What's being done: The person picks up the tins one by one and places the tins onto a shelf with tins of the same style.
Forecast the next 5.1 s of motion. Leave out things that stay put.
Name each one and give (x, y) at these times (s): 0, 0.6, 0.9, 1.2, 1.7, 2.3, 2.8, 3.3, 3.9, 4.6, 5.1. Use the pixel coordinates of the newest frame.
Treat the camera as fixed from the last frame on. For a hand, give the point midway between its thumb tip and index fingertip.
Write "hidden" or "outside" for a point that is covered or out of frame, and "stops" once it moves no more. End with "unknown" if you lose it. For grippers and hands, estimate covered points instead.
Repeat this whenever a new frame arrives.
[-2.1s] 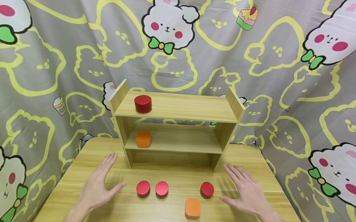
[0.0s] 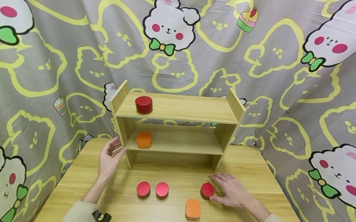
round red tin: (207, 191) (207, 191) (207, 191) (207, 191) (207, 191) (205, 187) (202, 182) (198, 179) (193, 171) (188, 158) (183, 151)
right hand: (210, 189) (209, 191) (208, 193) (208, 193) (207, 193) (205, 190) (202, 184) (198, 181) (193, 173) (188, 160) (183, 152)

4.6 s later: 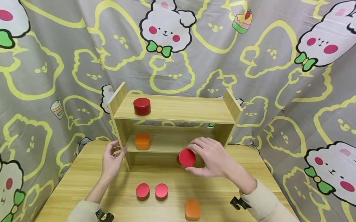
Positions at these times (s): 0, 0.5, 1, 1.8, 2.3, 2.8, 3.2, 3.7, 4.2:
round red tin: (186, 158) (181, 151) (176, 139) (170, 117) (167, 111) (166, 110) (165, 109) stops
right hand: (187, 160) (182, 152) (176, 140) (170, 117) (166, 112) (166, 110) (165, 109) (164, 108) (163, 108)

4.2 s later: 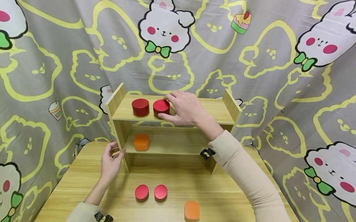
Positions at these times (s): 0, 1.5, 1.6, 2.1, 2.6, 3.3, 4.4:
right hand: (162, 108) (170, 114) (171, 116) (179, 127) (183, 146) (185, 170) (190, 200)

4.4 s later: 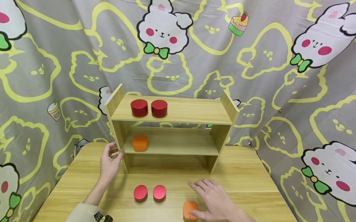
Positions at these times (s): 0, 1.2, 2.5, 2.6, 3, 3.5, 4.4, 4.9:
square orange tin: (191, 211) (191, 211) (190, 210) (189, 210) (188, 209) (187, 203) (184, 186) (180, 177)
right hand: (189, 200) (191, 212) (191, 212) (191, 212) (189, 211) (189, 206) (186, 190) (181, 180)

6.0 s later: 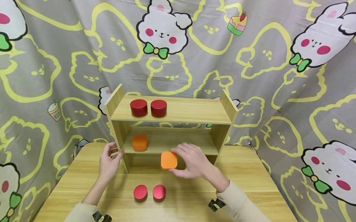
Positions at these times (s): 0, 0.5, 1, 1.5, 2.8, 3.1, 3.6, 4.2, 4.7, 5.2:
square orange tin: (169, 160) (165, 154) (162, 150) (160, 147) (157, 144) stops
right hand: (170, 162) (165, 156) (163, 151) (161, 149) (158, 145) (158, 144) (157, 143) (164, 145) (167, 151) (169, 161)

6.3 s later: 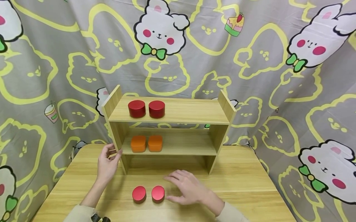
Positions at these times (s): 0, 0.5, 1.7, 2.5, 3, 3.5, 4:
round red tin: (158, 194) (158, 194) (158, 194) (158, 194) (161, 194) (166, 194) (169, 193)
right hand: (164, 189) (161, 192) (158, 196) (157, 197) (160, 197) (165, 197) (168, 197)

